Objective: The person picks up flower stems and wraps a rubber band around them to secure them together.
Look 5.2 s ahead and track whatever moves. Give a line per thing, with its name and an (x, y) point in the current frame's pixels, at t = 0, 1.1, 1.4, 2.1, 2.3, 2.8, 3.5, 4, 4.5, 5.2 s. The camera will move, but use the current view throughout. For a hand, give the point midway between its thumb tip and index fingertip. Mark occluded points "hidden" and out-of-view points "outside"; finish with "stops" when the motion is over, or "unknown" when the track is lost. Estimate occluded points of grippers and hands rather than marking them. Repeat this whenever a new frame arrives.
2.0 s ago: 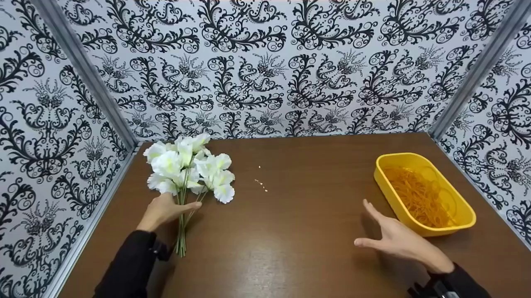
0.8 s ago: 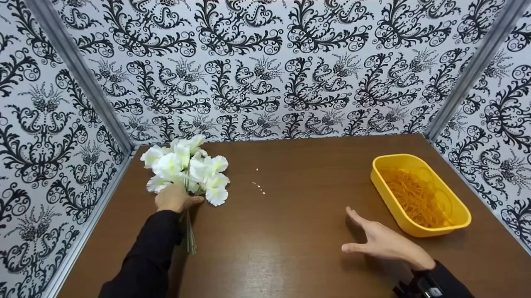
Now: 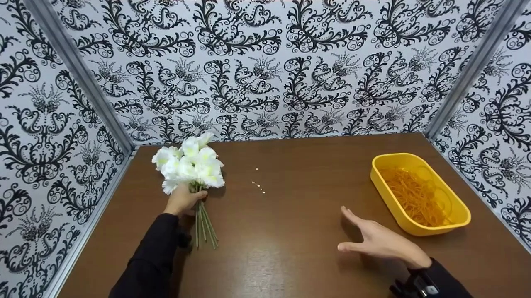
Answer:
bunch of white flowers: (194, 176) (201, 174) (209, 175) (234, 169) (231, 168) (230, 167) (221, 163) (206, 161) (203, 160) (201, 164)
left hand: (204, 198) (218, 180) (231, 181) (258, 179) (256, 176) (249, 179) (242, 174) (228, 171) stops
right hand: (342, 229) (312, 217) (291, 210) (272, 222) (271, 224) (268, 226) (276, 232) (356, 190) (409, 188) (411, 201)

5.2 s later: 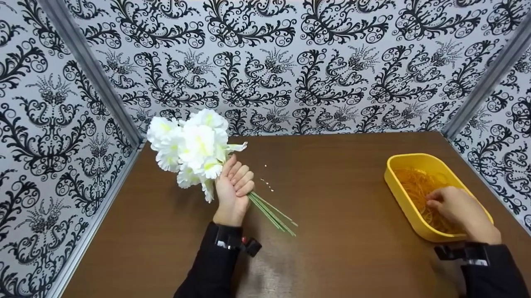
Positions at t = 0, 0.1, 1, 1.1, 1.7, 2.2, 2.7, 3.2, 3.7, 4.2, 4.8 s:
bunch of white flowers: (209, 161) (209, 161) (209, 162) (210, 162) (214, 159) (227, 155) (223, 156) (233, 160) (243, 159) (197, 170) (200, 158)
orange rubber band: hidden hidden hidden hidden (426, 171) (360, 177) (330, 199) (311, 198) (311, 192) (302, 200) (289, 214)
left hand: (233, 169) (233, 169) (234, 169) (234, 169) (237, 168) (249, 159) (245, 161) (257, 163) (266, 166) (225, 166) (231, 164)
right hand: (428, 205) (429, 202) (435, 186) (439, 181) (427, 168) (361, 172) (330, 193) (321, 192) (320, 176) unknown

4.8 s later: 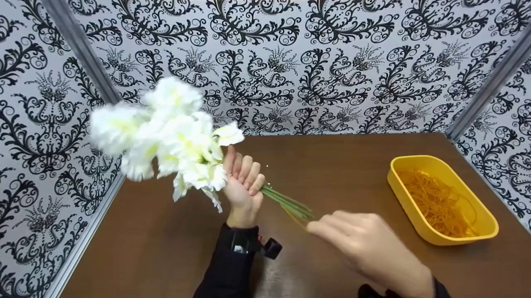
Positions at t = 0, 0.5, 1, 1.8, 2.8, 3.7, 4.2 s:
bunch of white flowers: (202, 158) (239, 149) (230, 165) (183, 170) (223, 150) (198, 171) (181, 171)
orange rubber band: (294, 217) (321, 210) (296, 219) (275, 214) (306, 206) (279, 208) (277, 206)
left hand: (234, 164) (265, 170) (251, 171) (213, 170) (258, 173) (226, 171) (220, 171)
right hand: (314, 230) (356, 192) (305, 203) (299, 258) (325, 189) (270, 234) (280, 231)

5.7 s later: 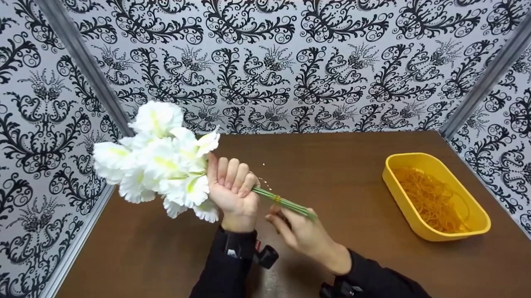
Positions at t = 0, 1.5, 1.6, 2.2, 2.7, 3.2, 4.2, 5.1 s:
bunch of white flowers: (184, 170) (164, 166) (165, 165) (178, 160) (209, 157) (196, 165) (203, 161) (277, 137)
orange rubber band: (277, 200) (272, 193) (272, 194) (278, 200) (292, 210) (280, 201) (284, 206) (301, 223)
left hand: (216, 171) (208, 167) (208, 167) (218, 164) (240, 165) (225, 165) (234, 164) (304, 179)
right hand: (269, 219) (305, 206) (306, 206) (306, 208) (297, 209) (294, 209) (288, 219) (302, 235)

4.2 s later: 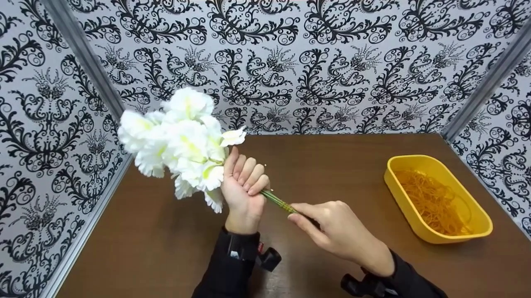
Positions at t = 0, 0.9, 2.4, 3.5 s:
bunch of white flowers: (206, 161) (280, 138) (299, 176) (298, 171)
orange rubber band: (286, 207) (303, 224) (303, 232) (300, 227)
left hand: (237, 165) (307, 180) (303, 214) (299, 208)
right hand: (291, 220) (304, 236) (305, 245) (306, 243)

